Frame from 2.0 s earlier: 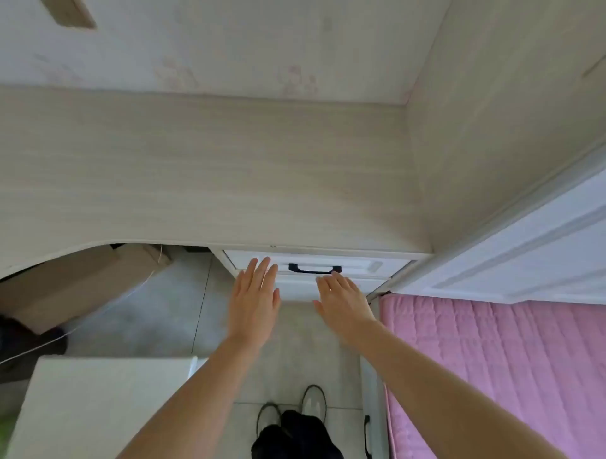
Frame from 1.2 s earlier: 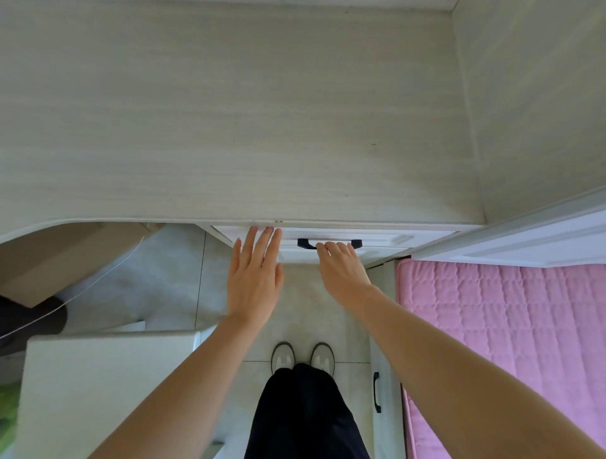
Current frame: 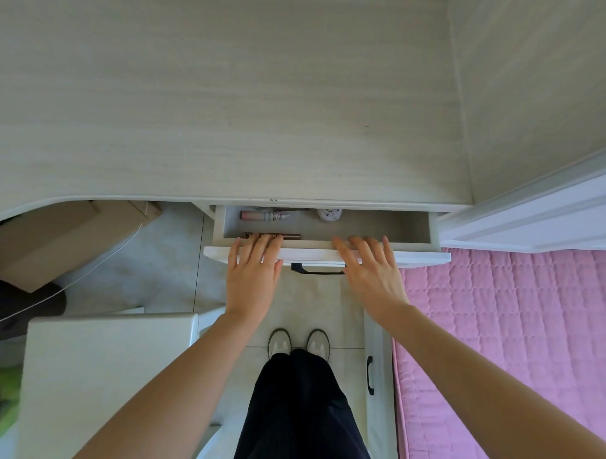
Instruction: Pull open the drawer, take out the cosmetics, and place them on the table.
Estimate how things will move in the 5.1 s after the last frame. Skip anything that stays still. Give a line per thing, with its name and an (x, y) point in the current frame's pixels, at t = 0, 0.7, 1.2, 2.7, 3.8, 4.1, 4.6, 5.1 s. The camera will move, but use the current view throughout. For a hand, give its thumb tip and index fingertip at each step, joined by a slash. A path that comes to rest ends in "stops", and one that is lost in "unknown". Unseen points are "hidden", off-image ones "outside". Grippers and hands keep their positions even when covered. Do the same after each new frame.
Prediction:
white drawer with black handle: (326, 237) (326, 269) (327, 288) (331, 294) stops
round silver compact with ring: hidden (256, 245) (256, 245) (258, 270) (266, 273) (225, 253) (203, 142) (201, 95)
ornate blue and rose-gold compact: hidden (358, 290) (358, 290) (327, 245) (307, 254) (272, 232) (250, 122) (241, 79)
left hand: (275, 258)/(274, 238) (269, 327)/(270, 305) (268, 374)/(272, 348) (264, 285)/(260, 258) (269, 266)/(261, 254) (232, 244)/(221, 225) (203, 132)/(194, 116) (205, 81)/(197, 65)
right hand: (362, 273)/(343, 241) (379, 351)/(344, 309) (383, 398)/(347, 352) (324, 262)/(347, 246) (327, 265)/(331, 249) (305, 248)/(309, 225) (278, 144)/(284, 120) (256, 87)/(262, 72)

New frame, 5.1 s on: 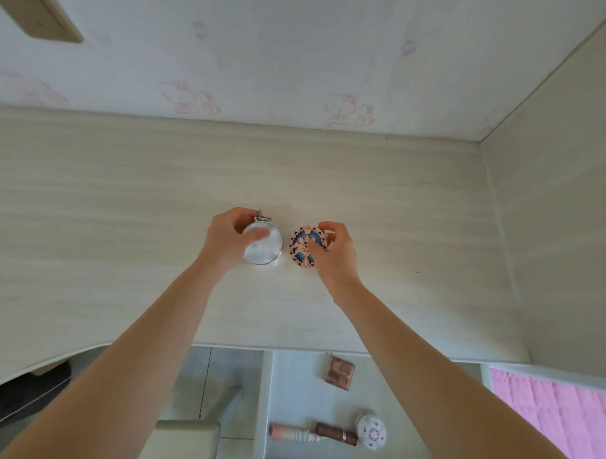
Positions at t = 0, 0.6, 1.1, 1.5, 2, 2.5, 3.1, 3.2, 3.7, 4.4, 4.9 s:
round silver compact with ring: (262, 243) (253, 237) stops
ornate blue and rose-gold compact: (309, 247) (299, 238) stops
square brown eyeshadow palette: (340, 373) (340, 373) (340, 373) (340, 373) (340, 373) (342, 375) (340, 379) (340, 383) (334, 415) (274, 372) (255, 298)
round white patterned jar: (371, 431) (371, 431) (371, 431) (371, 431) (372, 431) (372, 432) (369, 432) (370, 435) (384, 437) (345, 386) (303, 304)
left hand: (267, 231)/(259, 214) (254, 225)/(251, 212) (254, 227)/(246, 212) (248, 297)/(240, 274) (314, 421)/(314, 394) (339, 382)/(342, 352) (343, 386)/(338, 369) (339, 388)/(336, 374) (333, 412)/(331, 400) (267, 365)/(257, 356) (251, 291)/(241, 283)
right hand: (315, 239)/(320, 222) (293, 235)/(307, 217) (300, 238)/(320, 215) (329, 303)/(339, 273) (367, 433)/(372, 400) (369, 431)/(385, 406) (360, 437)/(380, 416) (359, 439)/(380, 415) (370, 443)/(387, 417) (330, 388)/(348, 352) (287, 311)/(307, 280)

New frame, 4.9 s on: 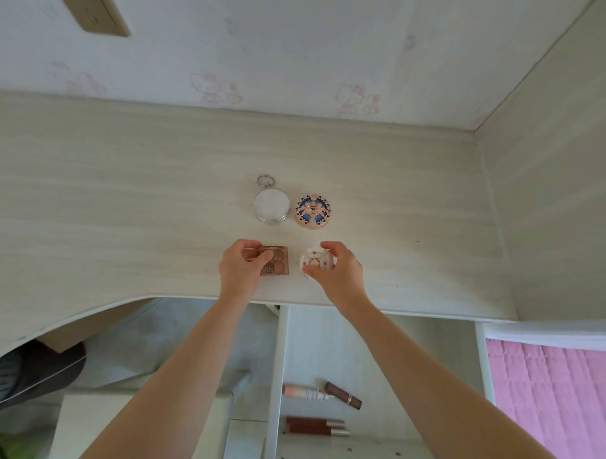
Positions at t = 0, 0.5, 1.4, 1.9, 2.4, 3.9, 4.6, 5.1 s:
square brown eyeshadow palette: (274, 260) (272, 256) (273, 242) stops
round white patterned jar: (317, 263) (314, 257) (310, 241) stops
pink and white lip gloss tube: (306, 392) (306, 392) (306, 392) (306, 392) (306, 392) (323, 404) (319, 400) (319, 397)
brown lipstick with gold band: (343, 395) (343, 395) (343, 395) (343, 395) (343, 395) (355, 419) (338, 423) (344, 422)
slim dark red lip gloss tube: (314, 421) (314, 421) (314, 421) (314, 421) (314, 421) (314, 421) (315, 419) (318, 404)
left hand: (271, 252)/(262, 246) (266, 247)/(259, 240) (278, 256)/(278, 238) (293, 325)/(297, 312) (317, 401)/(322, 389) (317, 416)/(319, 406) (314, 403)/(316, 399) (315, 399)/(317, 399)
right hand: (304, 267)/(320, 243) (304, 261)/(318, 240) (306, 254)/(316, 224) (353, 317)/(352, 289) (359, 395)/(355, 373) (350, 422)/(349, 423) (344, 424)/(338, 426) (342, 430)/(344, 427)

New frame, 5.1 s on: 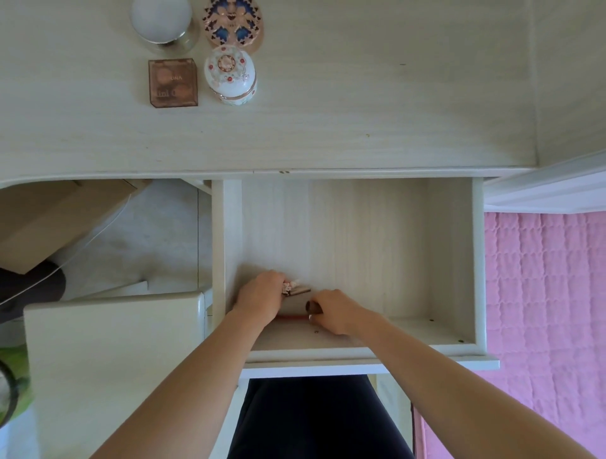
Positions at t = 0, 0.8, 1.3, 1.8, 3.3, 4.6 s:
pink and white lip gloss tube: (285, 287) (281, 277) (297, 264) (292, 146) (295, 50) (297, 52)
brown lipstick with gold band: (313, 308) (398, 316) (408, 279) (390, 157) (358, 65) (336, 56)
slim dark red lip gloss tube: (290, 294) (300, 269) (311, 256) (311, 140) (318, 58) (313, 53)
slim dark red lip gloss tube: (297, 317) (371, 294) (388, 244) (371, 139) (327, 52) (323, 43)
left hand: (281, 290)/(283, 289) (302, 266)/(305, 262) (314, 249)/(321, 251) (317, 131)/(314, 133) (308, 54)/(299, 54) (321, 165)/(322, 125)
right hand: (311, 315)/(314, 313) (372, 318)/(370, 312) (388, 256)/(381, 248) (362, 135)/(364, 133) (338, 58)/(347, 45) (372, 157)/(366, 130)

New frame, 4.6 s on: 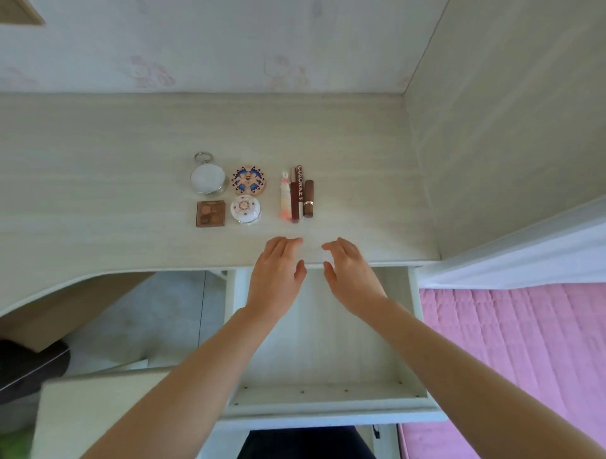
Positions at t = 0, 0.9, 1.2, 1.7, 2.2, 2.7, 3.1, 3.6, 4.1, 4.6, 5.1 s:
white drawer with black handle: (327, 345) (327, 345) (322, 338) (323, 325) (322, 306) (322, 296) (323, 297) (322, 296) (321, 287) (321, 279) (321, 278)
left hand: (298, 267)/(298, 244) (292, 449)/(297, 406) (276, 437)/(298, 404) (277, 387)/(298, 367) (274, 350)/(297, 326) (285, 327)/(291, 310) (283, 325)/(285, 323) (269, 304)/(272, 309) (266, 289)/(274, 292) (264, 277)/(273, 279) (264, 274)/(273, 277)
right hand: (328, 262)/(325, 245) outside/(339, 403) outside/(342, 408) (372, 420)/(340, 370) (358, 367)/(335, 330) (367, 332)/(344, 309) (371, 341)/(365, 334) (377, 304)/(376, 307) (377, 290)/(373, 288) (372, 286)/(373, 276) (374, 281)/(371, 277)

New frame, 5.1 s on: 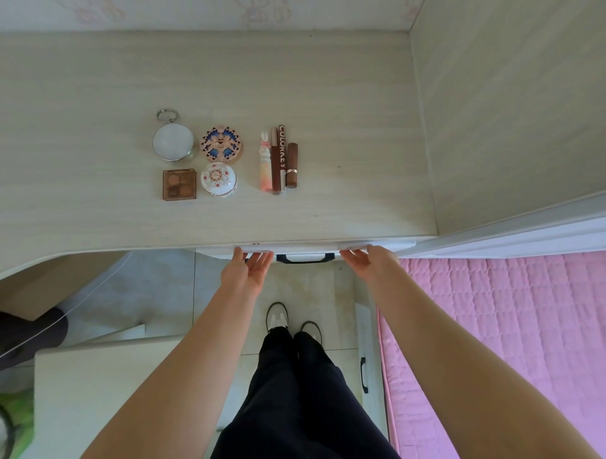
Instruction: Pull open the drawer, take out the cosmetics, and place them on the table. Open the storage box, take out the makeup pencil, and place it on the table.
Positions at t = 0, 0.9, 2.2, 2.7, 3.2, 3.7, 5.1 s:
left hand: (244, 248)/(255, 249) (283, 269)/(289, 268) outside outside outside outside outside
right hand: (363, 253)/(361, 248) (373, 276)/(369, 265) outside outside outside outside outside

